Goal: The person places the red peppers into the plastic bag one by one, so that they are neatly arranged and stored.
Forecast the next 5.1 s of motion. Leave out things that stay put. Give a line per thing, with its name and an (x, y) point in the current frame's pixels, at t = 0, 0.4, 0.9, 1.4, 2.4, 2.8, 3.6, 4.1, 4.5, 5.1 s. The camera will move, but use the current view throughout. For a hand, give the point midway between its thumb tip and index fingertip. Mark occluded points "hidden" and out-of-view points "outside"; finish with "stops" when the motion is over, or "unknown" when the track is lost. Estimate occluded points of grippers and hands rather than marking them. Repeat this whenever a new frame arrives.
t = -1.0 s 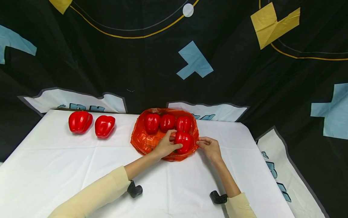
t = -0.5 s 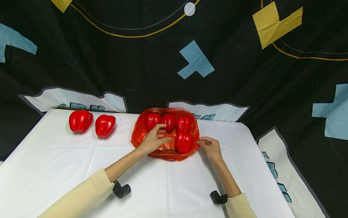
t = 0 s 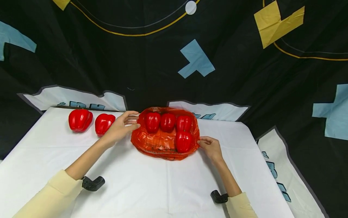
red bell pepper: (80, 120) (80, 120) (80, 120) (81, 120) (84, 112) (105, 114) (150, 134) (162, 138) (166, 140) (167, 140)
left hand: (134, 119) (95, 107) (75, 108) (76, 111) (81, 105) (101, 108) (149, 129) (161, 133) (165, 135) (166, 135)

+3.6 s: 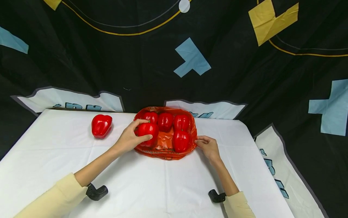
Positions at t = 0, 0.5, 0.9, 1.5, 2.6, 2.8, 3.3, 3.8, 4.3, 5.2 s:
red bell pepper: (147, 134) (159, 138) (163, 140) stops
red bell pepper: (101, 125) (101, 125) (101, 125) (101, 125) (101, 125) (101, 125) (101, 125) (101, 125) (102, 126) (130, 127)
left hand: (146, 129) (158, 133) (162, 134) (163, 134) (153, 129) (143, 124) (105, 114) (95, 118) (98, 121) (126, 121)

